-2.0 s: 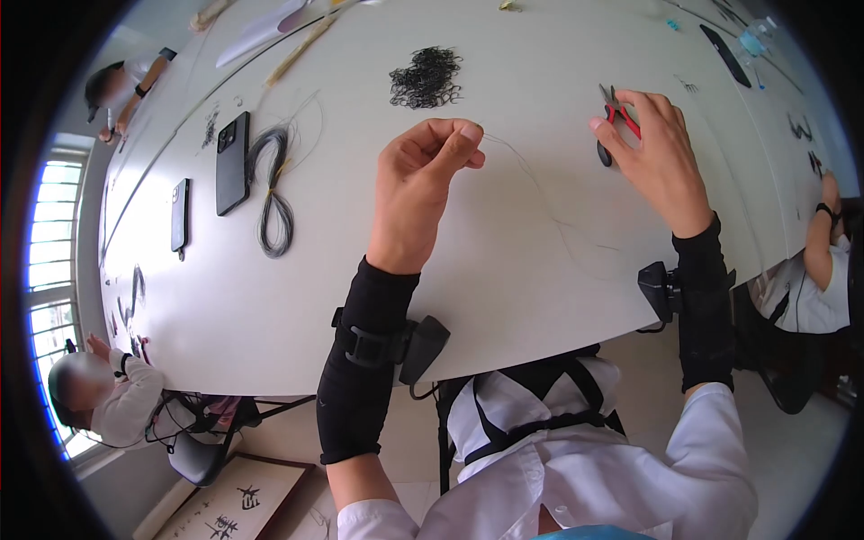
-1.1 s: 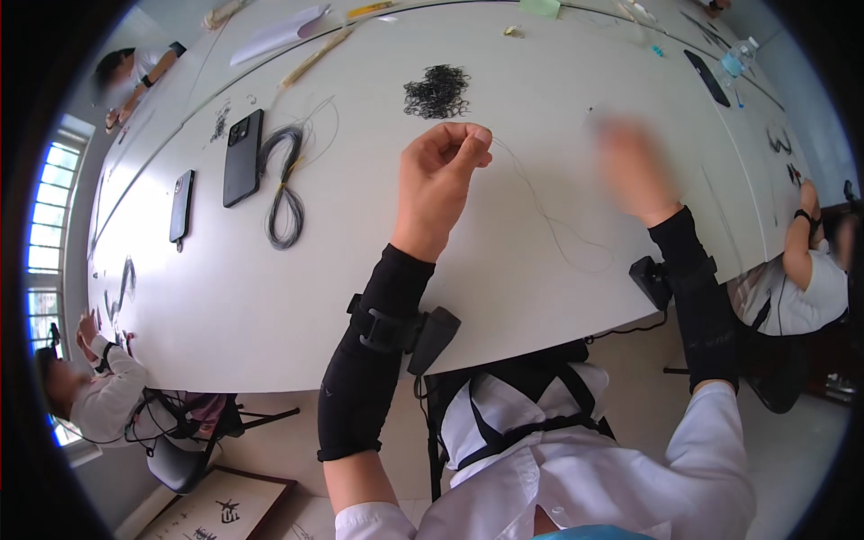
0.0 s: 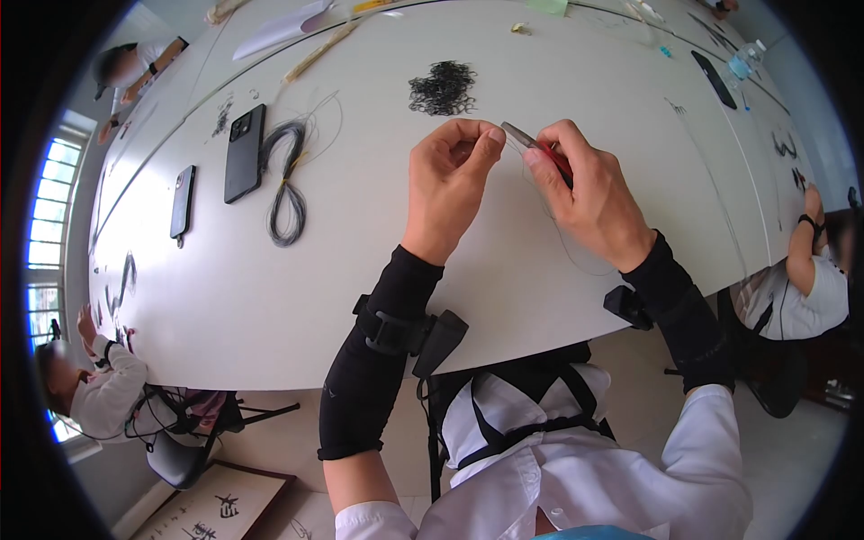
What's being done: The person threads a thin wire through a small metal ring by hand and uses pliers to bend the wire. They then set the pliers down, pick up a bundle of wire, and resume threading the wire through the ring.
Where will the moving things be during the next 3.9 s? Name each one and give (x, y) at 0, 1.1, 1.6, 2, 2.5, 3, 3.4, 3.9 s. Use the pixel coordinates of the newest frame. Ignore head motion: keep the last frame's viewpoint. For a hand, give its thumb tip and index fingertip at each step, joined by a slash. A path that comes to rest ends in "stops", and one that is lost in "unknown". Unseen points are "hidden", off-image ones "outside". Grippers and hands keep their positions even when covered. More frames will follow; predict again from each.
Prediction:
red and black pliers: (543, 151) (814, 136) (630, 116) (551, 134) stops
thin wire strand: (558, 229) (663, 97) (576, 156) (561, 103) stops
left hand: (501, 134)/(500, 139) (501, 138)/(497, 147) (509, 138)/(511, 154) (511, 146)/(519, 161) stops
right hand: (530, 157)/(551, 153) (812, 106)/(804, 117) (602, 125)/(603, 127) (531, 143)/(541, 161) (532, 139)/(540, 160) stops

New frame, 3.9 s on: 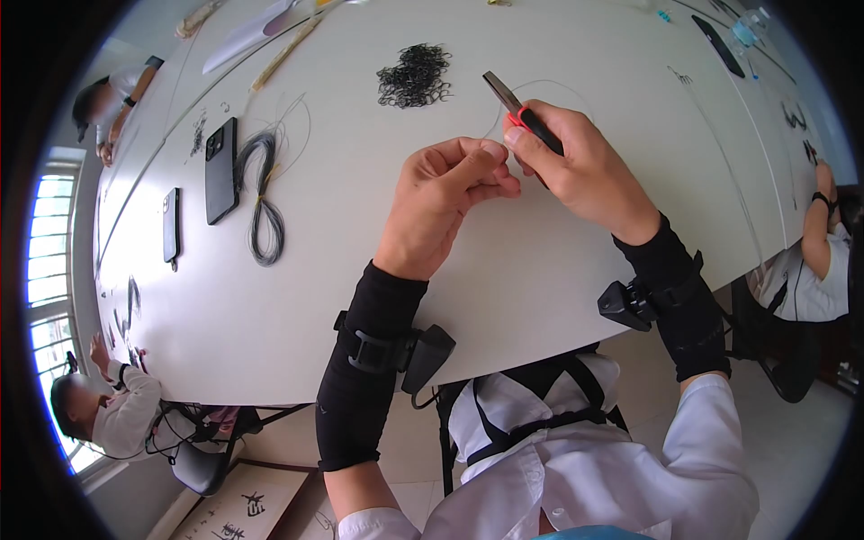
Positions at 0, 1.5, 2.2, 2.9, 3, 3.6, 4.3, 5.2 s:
red and black pliers: (528, 123) (532, 137) (513, 155) (506, 154) (506, 154) (507, 154) (541, 126) (539, 142)
small black metal hook ring: hidden (509, 162) (462, 121) (459, 120) (459, 119) (459, 118) (493, 129) (506, 145)
left hand: (486, 148)/(505, 157) (495, 173)/(494, 161) (453, 136)/(447, 128) (454, 138)/(446, 131) (454, 135)/(445, 129) (453, 135)/(443, 128) (475, 143)/(468, 135) (483, 145)/(472, 130)
right hand: (508, 131)/(518, 147) (521, 148)/(510, 157) (507, 154)/(510, 181) (499, 156)/(508, 186) (499, 156)/(507, 185) (498, 155)/(510, 189) (525, 114)/(523, 160) (526, 136)/(522, 167)

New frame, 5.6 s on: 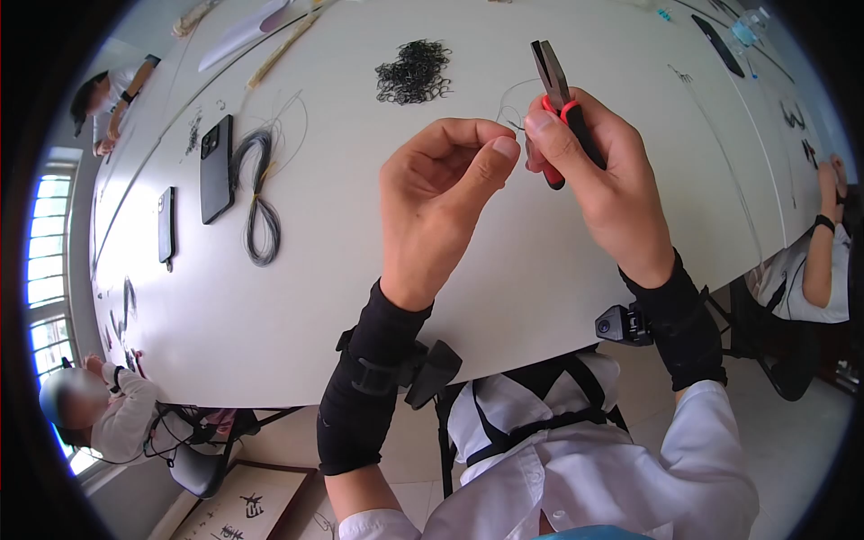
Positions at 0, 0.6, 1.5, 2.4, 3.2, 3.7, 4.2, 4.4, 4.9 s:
red and black pliers: (563, 113) (555, 130) (544, 128) (545, 166) (555, 134) (548, 143) (544, 147) (544, 146) (549, 137)
small black metal hook ring: (518, 127) (503, 127) (505, 130) (517, 157) (508, 146) stops
left hand: (507, 143)/(508, 140) (500, 140)/(501, 135) (498, 141)/(503, 130) (505, 169)/(503, 147) (489, 161)/(487, 145) (486, 158)/(486, 141) (485, 161)/(484, 147) (483, 161)/(484, 150) (483, 156)/(484, 138)
right hand: (533, 120)/(533, 137) (521, 139)/(532, 125) (534, 123)/(515, 153) (539, 143)/(534, 177) (525, 147)/(515, 159) (537, 140)/(522, 178) (532, 144)/(517, 178) (530, 149)/(515, 178) (520, 152)/(523, 164)

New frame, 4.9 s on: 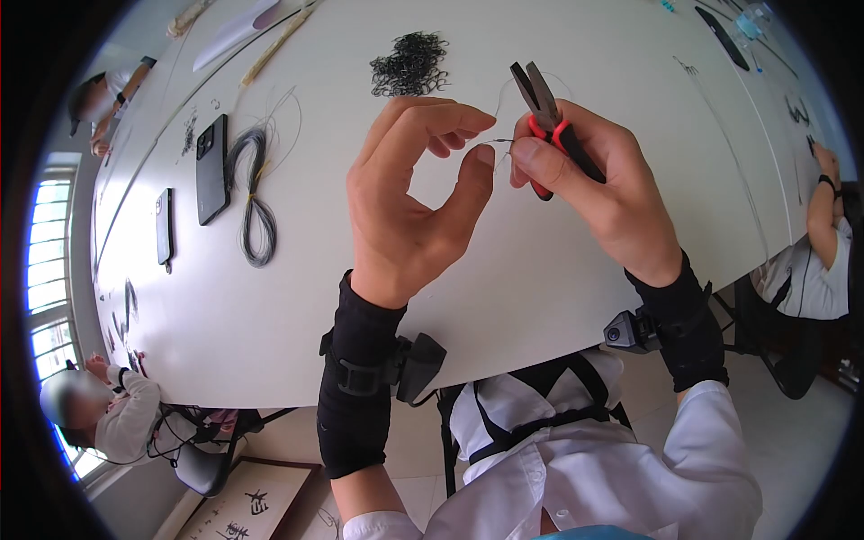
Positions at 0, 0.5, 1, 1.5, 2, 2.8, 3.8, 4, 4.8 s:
red and black pliers: (551, 131) (562, 140) (560, 153) (555, 166) (570, 198) (559, 196) stops
thin wire strand: (547, 73) (543, 71) (542, 72) (540, 72) (546, 72) (526, 84) stops
small black metal hook ring: (505, 140) (507, 132) (509, 136) (477, 117) (524, 172) (517, 160) (514, 146) stops
left hand: (481, 152)/(481, 132) (500, 142)/(497, 139) (498, 144)/(499, 147) (467, 121)/(474, 125) (520, 188)/(517, 183) (509, 164)/(511, 165) (505, 148)/(513, 150) (502, 148)/(514, 151) (495, 149)/(513, 145)
right hand: (520, 147)/(524, 159) (526, 147)/(535, 127) (536, 157)/(537, 121) (543, 183)/(551, 152) (538, 181)/(528, 145) (533, 166)/(530, 167) (536, 171)/(536, 167) (539, 171)/(538, 167) (537, 148)/(521, 155)

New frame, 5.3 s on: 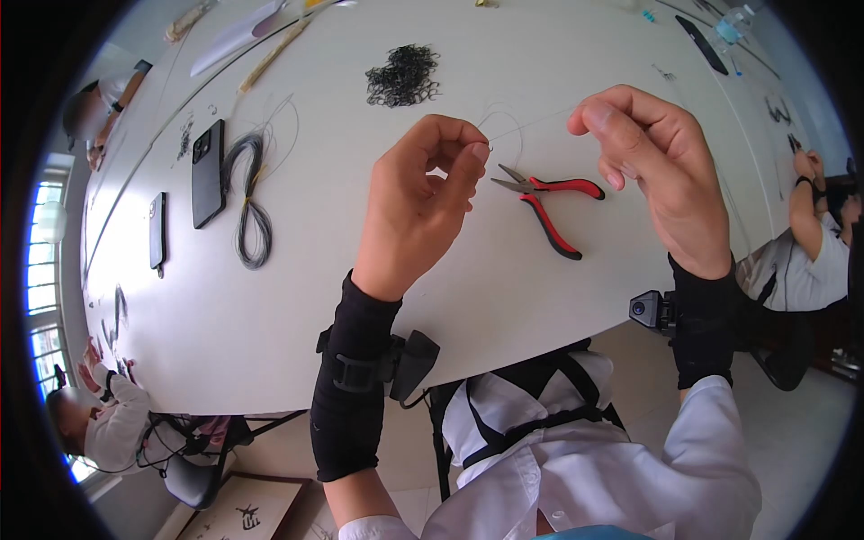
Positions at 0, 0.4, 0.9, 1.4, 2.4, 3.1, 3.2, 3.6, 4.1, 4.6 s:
thin wire strand: (520, 124) (694, 93) (754, 118) (733, 180) hidden hidden hidden hidden hidden hidden
left hand: (483, 145)/(479, 148) (486, 160)/(482, 154) (488, 159)/(484, 153) (485, 163)/(485, 155) (366, 194)/(369, 186) (214, 261)/(231, 237) (222, 253)/(242, 233) (228, 230)/(246, 219) (228, 226)/(245, 216) (230, 222)/(244, 215)

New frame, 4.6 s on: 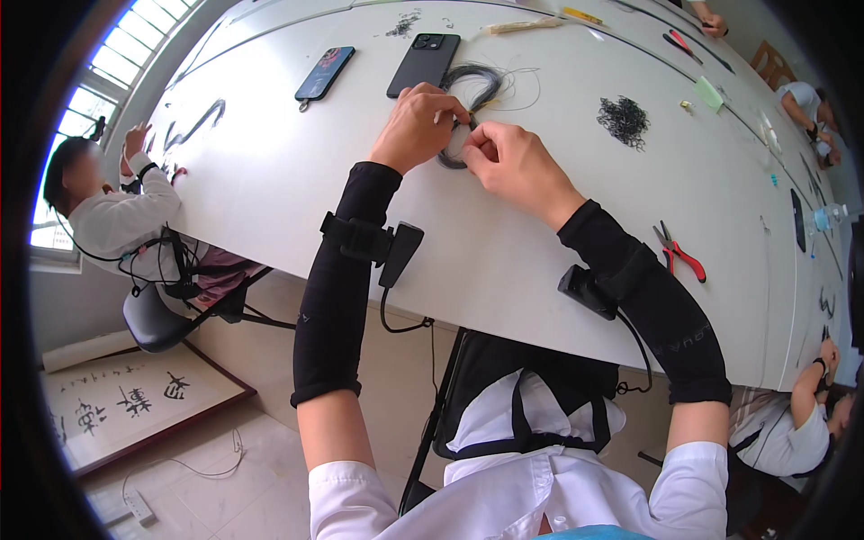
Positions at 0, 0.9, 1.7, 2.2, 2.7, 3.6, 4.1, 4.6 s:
thin wire strand: hidden (582, 304) (648, 266) (677, 213) (682, 236) (680, 188) (682, 183) (680, 181)
left hand: (448, 113)/(462, 119) (442, 104)/(457, 105) (658, 195)/(660, 193) (661, 139)/(667, 154) (680, 233)/(668, 245) (604, 113)/(599, 110) (606, 111)/(602, 107) (608, 119)/(603, 117)
right hand: (467, 150)/(473, 152) (682, 259)/(665, 265) (705, 243)/(690, 246) (690, 273)/(686, 278) (712, 195)/(686, 189) (693, 188)/(678, 194) (690, 189)/(671, 198) (686, 190)/(668, 197)

